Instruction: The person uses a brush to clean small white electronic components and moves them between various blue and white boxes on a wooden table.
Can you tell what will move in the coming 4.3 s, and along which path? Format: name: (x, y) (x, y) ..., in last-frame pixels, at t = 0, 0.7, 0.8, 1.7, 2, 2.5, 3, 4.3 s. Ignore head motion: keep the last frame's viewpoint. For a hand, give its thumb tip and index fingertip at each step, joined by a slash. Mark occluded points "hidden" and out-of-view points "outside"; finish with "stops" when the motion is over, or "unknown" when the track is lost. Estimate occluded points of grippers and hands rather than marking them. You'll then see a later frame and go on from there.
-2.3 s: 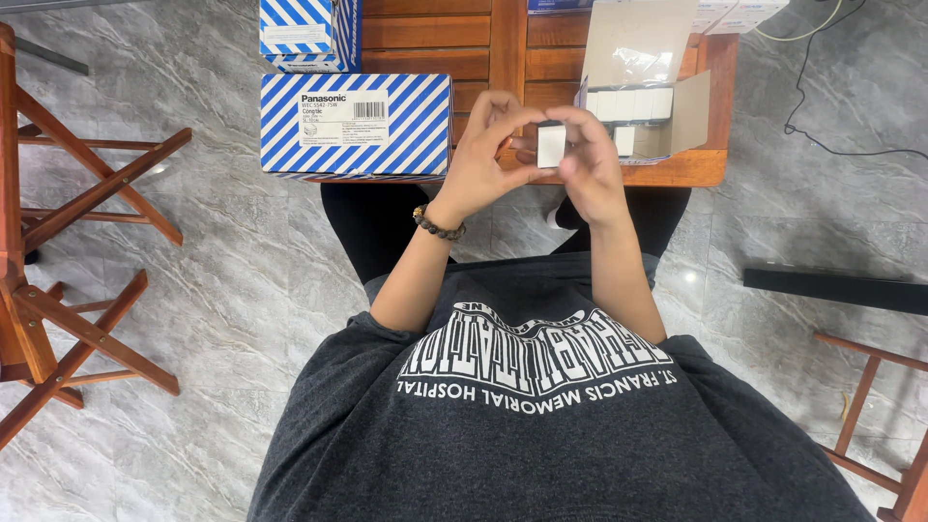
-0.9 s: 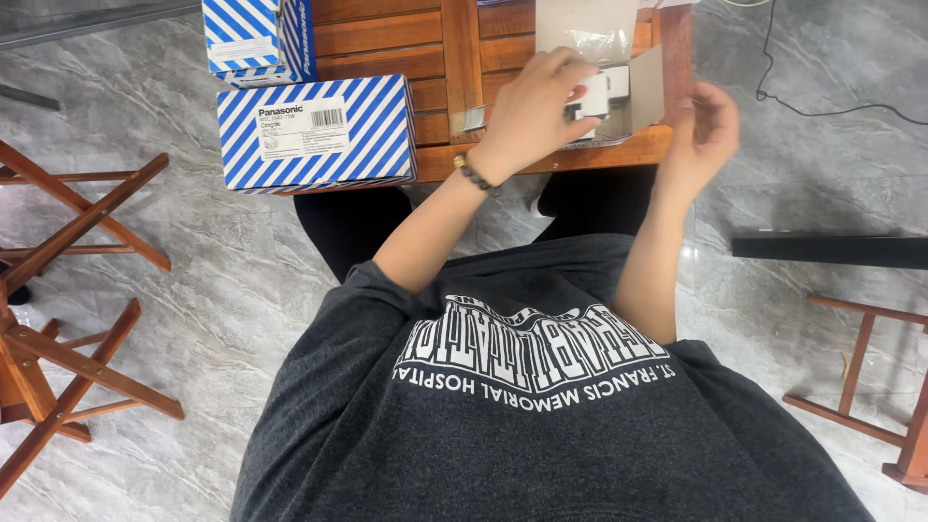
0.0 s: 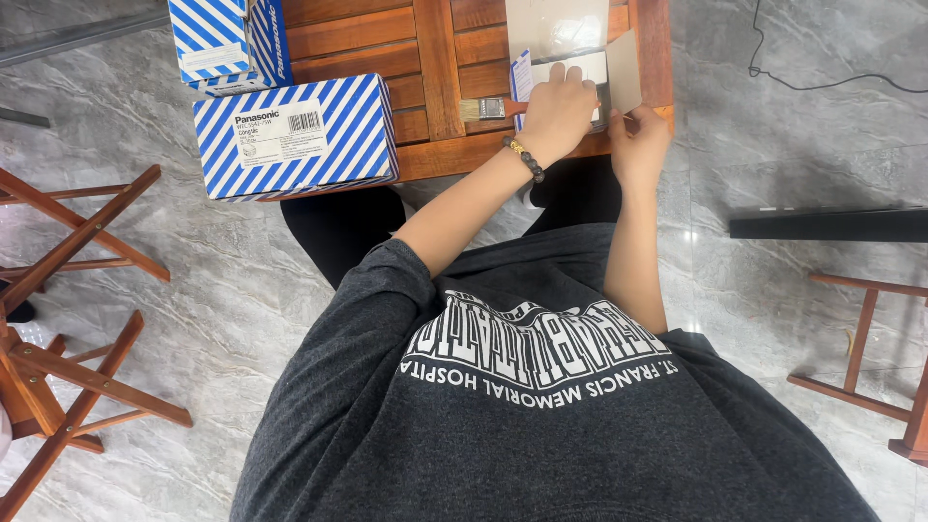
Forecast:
small white switch module: (596, 112) (479, 131) (454, 135) stops
small blue and white cardboard box: (571, 80) (571, 76) (577, 84) (501, 98) (498, 98) (483, 94) (465, 102) (468, 107)
paintbrush with orange handle: (499, 107) (499, 100) (475, 115) (394, 206) (396, 202) (384, 204) (420, 156) (404, 122)
left hand: (583, 118)/(581, 97) (607, 111)/(595, 77) (580, 79)/(580, 56) (444, 131)/(443, 135) (448, 127)/(447, 126) (433, 123)/(429, 115) (429, 137)/(418, 114) (440, 117)/(433, 133)
right hand: (617, 112)/(608, 118) (611, 108)/(608, 115) (614, 99)/(614, 87) (555, 89)/(559, 75) (565, 89)/(565, 74) (556, 87)/(557, 71) (567, 107)/(544, 73) (465, 125)/(484, 116)

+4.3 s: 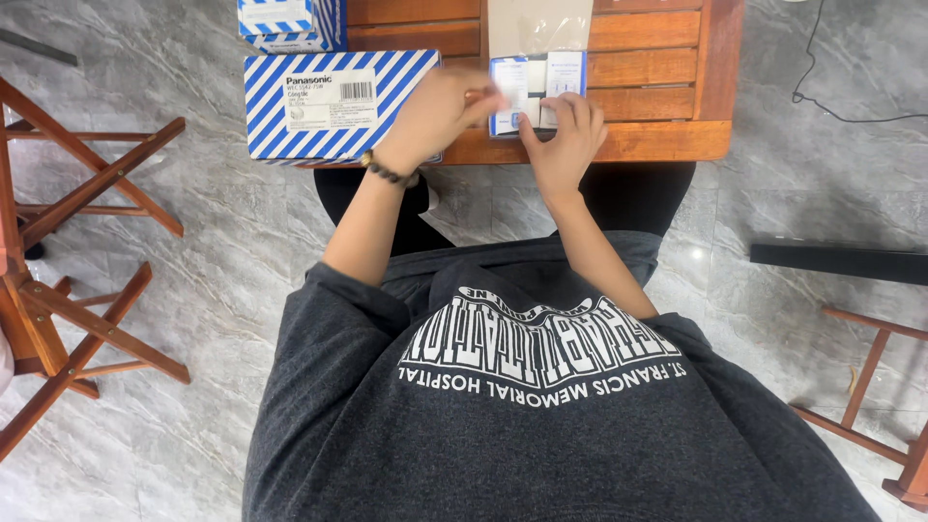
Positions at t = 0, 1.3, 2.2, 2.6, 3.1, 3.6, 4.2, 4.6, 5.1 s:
paintbrush with orange handle: (471, 99) (503, 92) (438, 175) (410, 180) (412, 176) (442, 166) (487, 150) (506, 93) (547, 115)
left hand: (511, 97)/(497, 114) outside/(493, 57) (492, 67)/(505, 68) (501, 127)/(503, 108) (494, 133)/(497, 116) (511, 134)/(498, 127) (518, 112)/(466, 134) (536, 60)/(518, 116) (558, 58)/(556, 122)
right hand: (522, 111)/(543, 104) (602, 163)/(590, 171) (604, 49)/(594, 43) (567, 101)/(569, 95) (570, 128)/(574, 110) (573, 126)/(575, 115) (572, 138)/(571, 122) (579, 137)/(576, 127) (583, 139)/(578, 128)

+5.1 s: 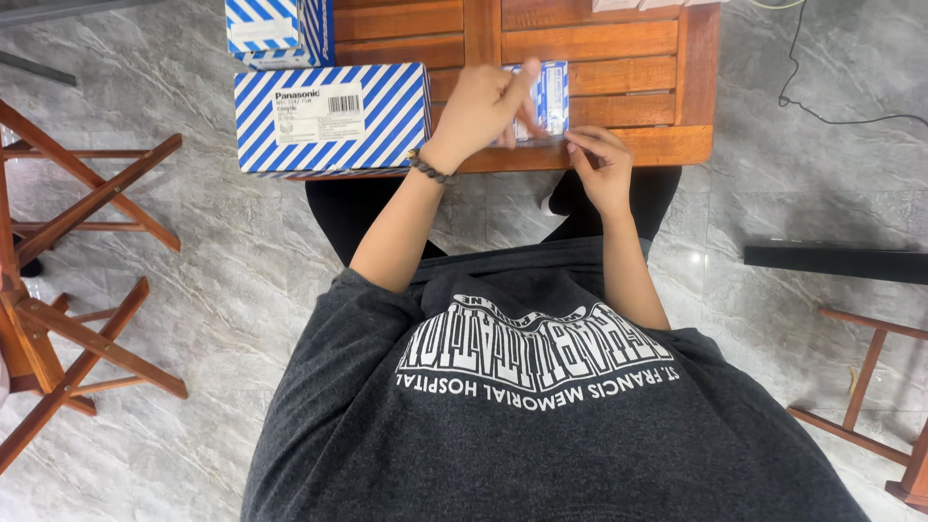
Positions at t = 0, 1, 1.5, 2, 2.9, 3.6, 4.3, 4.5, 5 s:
small blue and white cardboard box: (534, 101) (518, 101) (516, 100) (518, 97) (532, 101) (553, 101) (561, 103) stops
paintbrush with orange handle: (528, 119) (524, 159) (471, 141) (412, 122) (419, 161) (462, 181) (455, 175) (438, 116) (449, 194)
left hand: (536, 64)/(538, 126) (536, 200)/(522, 194) (473, 157)/(473, 171) (378, 104)/(400, 117) (394, 136)/(404, 161) (443, 130)/(465, 176) (433, 145)/(452, 168) (416, 111)/(429, 116) (416, 132)/(438, 176)
right hand: (568, 143)/(562, 132) (553, 89)/(560, 56) (552, 88)/(560, 57) (467, 138)/(473, 102) (509, 156)/(495, 122) (535, 142)/(542, 139) (515, 125)/(566, 70) (561, 159)/(538, 92) (558, 158)/(556, 88)

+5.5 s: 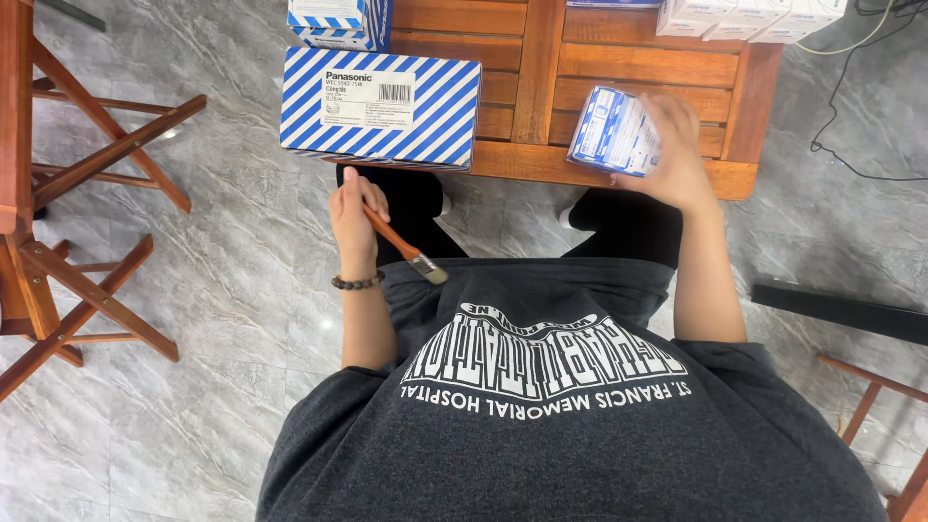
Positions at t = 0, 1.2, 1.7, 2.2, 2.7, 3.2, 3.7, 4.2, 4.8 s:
small blue and white cardboard box: (616, 133) outside outside stops
paintbrush with orange handle: (400, 244) (387, 255) (385, 253) (387, 254) (391, 253) (392, 252) (376, 263) (499, 204) (528, 209)
small blue and white cardboard box: (612, 3) (612, 3) outside outside (575, 80) (624, 88) (605, 106) (604, 109) (614, 110)
left hand: (348, 168)/(377, 211) (350, 195)/(366, 223) (347, 194)/(366, 217) (347, 197)/(366, 217) (351, 194)/(370, 209) (355, 194)/(373, 210) (337, 188)/(351, 223) (535, 116)/(544, 116) (565, 123)/(563, 134)
right hand: (611, 181)/(641, 97) (460, 1)/outside (573, 12)/outside (542, 67)/outside (533, 153)/(535, 120) (619, 137)/(645, 100) (599, 149)/(641, 60) (628, 146)/(648, 120) (641, 145)/(649, 124)

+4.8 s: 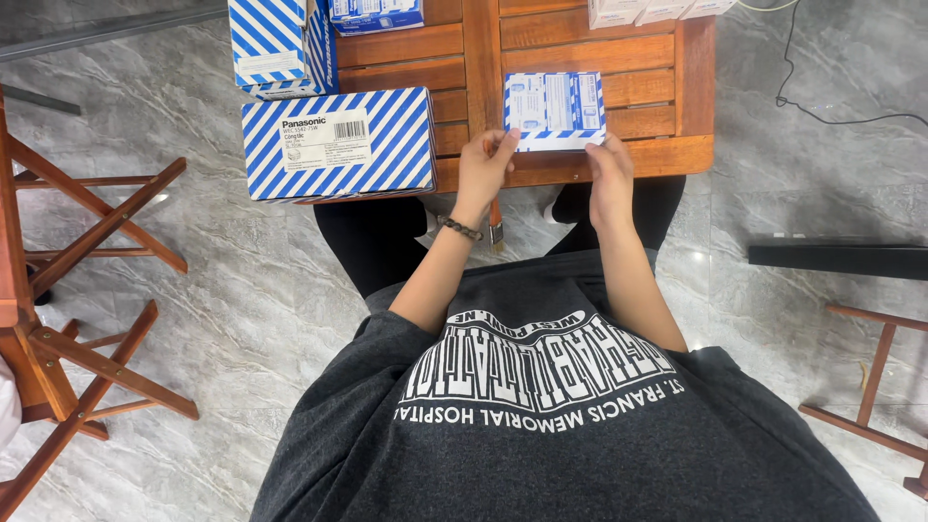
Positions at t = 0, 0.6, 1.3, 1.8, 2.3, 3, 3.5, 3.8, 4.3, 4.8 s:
paintbrush with orange handle: (494, 218) (475, 201) (452, 182) (434, 186) (433, 202) (389, 195) (411, 169) (428, 162) (415, 166) (418, 154)
small blue and white cardboard box: (554, 110) (548, 106) (548, 98) (525, 101) (515, 115) stops
left hand: (513, 130)/(514, 140) (511, 76)/(517, 55) (546, 113)/(508, 68) (524, 111)/(484, 66) (512, 120)/(477, 83) (431, 129)/(437, 121) (470, 112)/(481, 102) (492, 112)/(500, 118) (505, 104)/(488, 97) (492, 94)/(486, 95)
right hand: (585, 139)/(591, 118) (580, 75)/(590, 38) (549, 112)/(586, 46) (543, 103)/(564, 40) (524, 123)/(549, 63) (584, 121)/(576, 111) (578, 135)/(570, 122) (522, 175)/(512, 167) (555, 147)/(540, 140) (508, 96)/(535, 81)

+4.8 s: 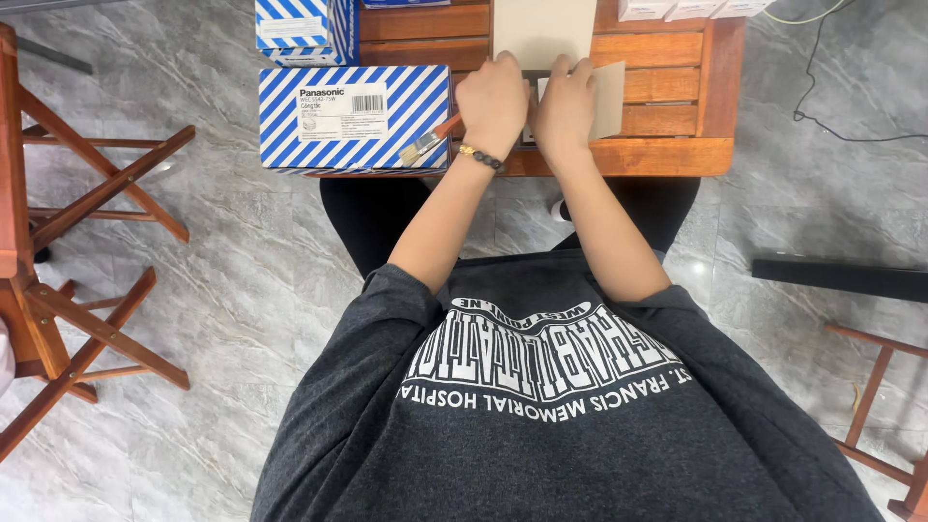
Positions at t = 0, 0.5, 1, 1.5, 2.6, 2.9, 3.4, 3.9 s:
paintbrush with orange handle: (435, 135) (451, 124) (393, 181) (409, 196) stops
bunch of three white switch modules: (551, 85) (547, 86) (524, 87) (529, 85) (671, 48) (672, 56) stops
left hand: (515, 80)/(508, 81) (522, 71)/(528, 80) (474, 120)/(460, 114) (483, 137)/(472, 120) stops
right hand: (530, 83)/(559, 70) (547, 87)/(551, 73) (504, 92)/(557, 65) (506, 93)/(558, 59) (646, 35)/outside (522, 121)/(542, 90) (511, 129)/(537, 108) (508, 129)/(543, 101)

